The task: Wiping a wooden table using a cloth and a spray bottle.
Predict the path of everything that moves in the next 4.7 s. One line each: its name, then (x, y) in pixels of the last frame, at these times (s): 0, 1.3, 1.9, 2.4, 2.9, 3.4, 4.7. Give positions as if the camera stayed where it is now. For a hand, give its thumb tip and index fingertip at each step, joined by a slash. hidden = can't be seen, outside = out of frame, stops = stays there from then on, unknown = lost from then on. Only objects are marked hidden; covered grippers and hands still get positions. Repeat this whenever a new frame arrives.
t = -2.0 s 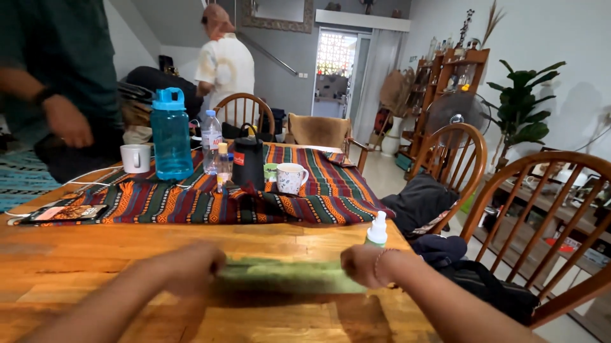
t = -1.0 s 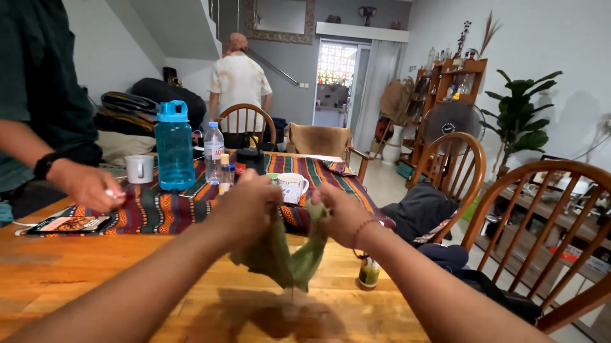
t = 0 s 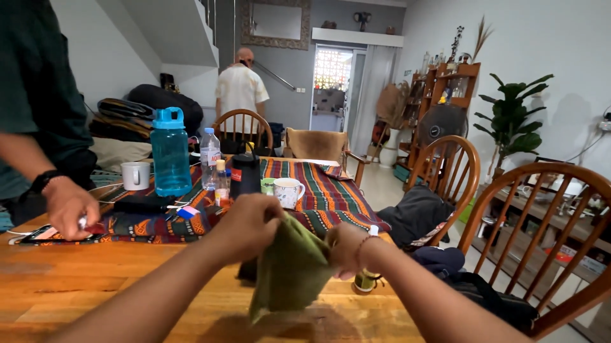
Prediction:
green cleaning cloth: (289, 267) (277, 277) (294, 296) (379, 280) (325, 292) (341, 278) (346, 274)
small white spray bottle: (368, 267) (368, 267) (375, 239) (209, 259) (208, 264) (215, 270) (213, 257)
left hand: (278, 217)/(280, 216) (333, 265)/(321, 235) (368, 252)/(358, 213) (213, 260)/(190, 211) (222, 265)/(195, 206) (231, 268)/(224, 218) (227, 269)/(204, 217)
right hand: (327, 265)/(323, 258) (264, 296)/(284, 264) (282, 317)/(293, 287) (353, 287)/(377, 271) (324, 319)/(323, 292) (316, 286)/(340, 264) (341, 286)/(350, 267)

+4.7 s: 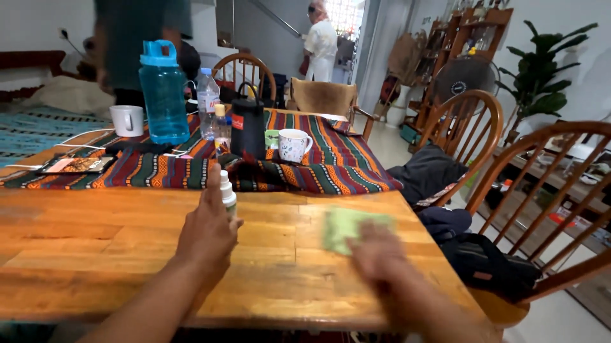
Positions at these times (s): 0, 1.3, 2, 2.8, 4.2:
green cleaning cloth: (355, 232) (337, 216) (303, 218) (394, 219) (308, 258)
small white spray bottle: (227, 202) (230, 188) (230, 190) (229, 189) (243, 224)
left hand: (237, 219)/(212, 164) (241, 206)/(217, 154) (240, 206)/(215, 154) (241, 207)/(215, 154) (253, 241)/(231, 185)
right hand: (349, 243)/(359, 225) (314, 222)/(337, 205) (346, 193)/(348, 197) (365, 226)/(369, 212) (263, 275)/(286, 242)

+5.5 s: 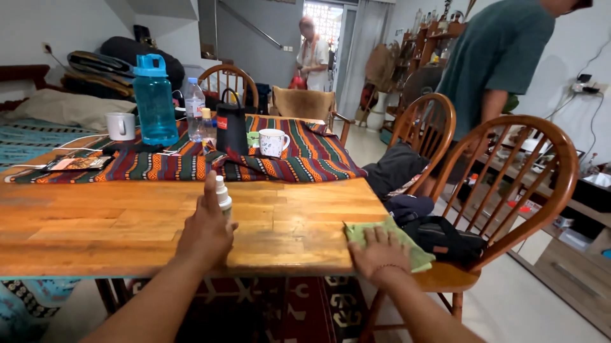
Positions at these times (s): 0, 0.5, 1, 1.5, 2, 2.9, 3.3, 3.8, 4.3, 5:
green cleaning cloth: (387, 244) (301, 241) (371, 238) (334, 226) (304, 221) (306, 218) (327, 210) (355, 180) (298, 214) (364, 211)
small white spray bottle: (223, 207) (219, 207) (215, 205) (209, 200) (206, 190) (219, 190) (222, 191) (228, 187) stops
left hand: (235, 223)/(209, 172) (231, 226)/(203, 172) (226, 221)/(199, 171) (219, 212)/(198, 176) (215, 203)/(197, 173) (227, 204)/(209, 179) (231, 207)/(213, 178) (237, 201)/(218, 173) (237, 203)/(217, 174) (236, 203)/(222, 177)
right hand: (351, 244)/(368, 228) (269, 254)/(283, 231) (333, 237)/(353, 225) (304, 237)/(317, 216) (266, 229)/(287, 209) (277, 227)/(293, 208) (302, 215)/(314, 201) (354, 181)/(357, 186) (315, 200)/(329, 183) (342, 214)/(360, 202)

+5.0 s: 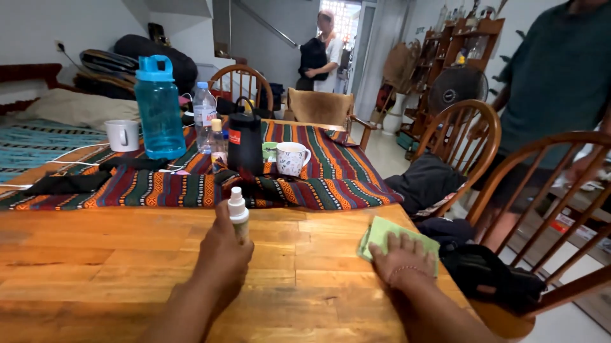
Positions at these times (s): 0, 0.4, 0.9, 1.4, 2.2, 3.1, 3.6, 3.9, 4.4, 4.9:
green cleaning cloth: (397, 244) (321, 254) (419, 252) (325, 250) (359, 245) (324, 232) (381, 228) (385, 236) (359, 238) (334, 262)
small white spray bottle: (240, 221) (250, 222) (256, 226) (257, 226) (259, 220) (261, 218) (256, 212) (254, 214) (251, 217) (225, 234)
left hand: (246, 236)/(231, 205) (258, 242)/(239, 206) (265, 246)/(243, 209) (266, 246)/(246, 207) (268, 240)/(250, 202) (271, 240)/(253, 202) (265, 233)/(249, 196) (265, 234)/(244, 196) (260, 238)/(240, 199) (233, 256)/(209, 216)
right hand: (370, 246)/(391, 231) (297, 268)/(313, 241) (390, 258)/(401, 238) (302, 263)/(317, 238) (328, 252)/(349, 233) (294, 242)/(313, 222) (357, 235)/(373, 218) (355, 240)/(375, 224) (344, 250)/(349, 229) (312, 264)/(320, 252)

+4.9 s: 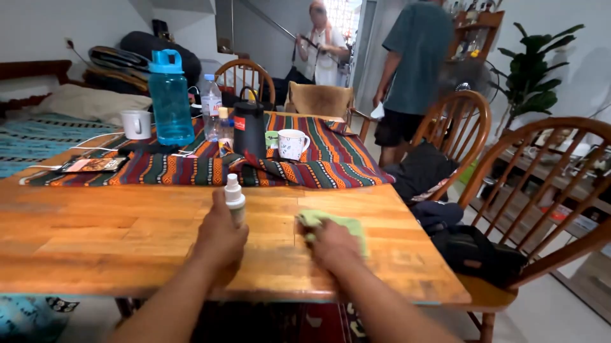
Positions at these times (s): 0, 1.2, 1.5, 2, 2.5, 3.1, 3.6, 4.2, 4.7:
green cleaning cloth: (332, 232) (265, 248) (233, 238) (255, 239) (223, 238) (232, 230) (226, 224) (288, 226) (191, 227)
small white spray bottle: (236, 206) (352, 213) (387, 220) (397, 215) (403, 215) (395, 208) (377, 202) (365, 201) (364, 200)
left hand: (243, 224)/(222, 190) (313, 226)/(293, 206) (260, 245)/(240, 226) (287, 252)/(269, 223) (249, 252)/(242, 235) (270, 266)/(251, 245) (256, 228)/(241, 212) (315, 235)/(297, 216) (222, 230)/(195, 209)
right hand: (312, 234)/(320, 225) (333, 222)/(341, 207) (366, 230)/(384, 219) (376, 226)/(396, 210) (384, 224)/(404, 214) (376, 219)/(396, 206) (361, 217)/(380, 204) (347, 217)/(363, 207) (348, 216)/(364, 206)

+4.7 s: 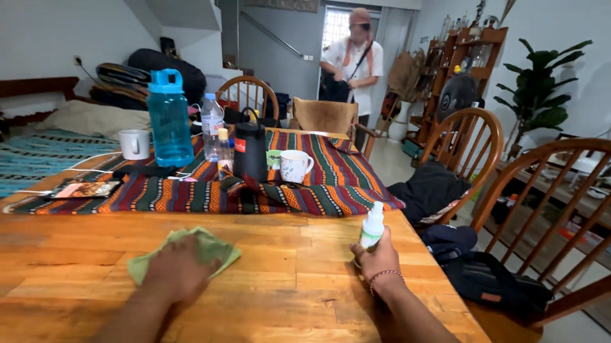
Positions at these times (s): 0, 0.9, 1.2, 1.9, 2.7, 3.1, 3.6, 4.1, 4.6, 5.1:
green cleaning cloth: (185, 257) (294, 267) (291, 260) (287, 268) (305, 288) (264, 217) (260, 262) (259, 270) (270, 276) (260, 276)
small white spray bottle: (371, 234) (365, 250) stops
left hand: (218, 260)/(190, 236) (289, 233)/(280, 219) (271, 231)/(268, 231) (276, 202)/(273, 210) (290, 299)/(293, 266) (235, 153)/(231, 152) (216, 281)/(220, 282) (185, 241)/(186, 244) (206, 308)/(200, 288) (194, 288)/(186, 277)
right hand: (353, 246)/(370, 234) (304, 244)/(303, 239) (317, 220)/(315, 222) (284, 246)/(284, 235) (317, 230)/(305, 209) (347, 165)/(345, 172) (353, 252)/(348, 248) (343, 242)/(344, 247) (326, 284)/(342, 281) (341, 278)/(340, 273)

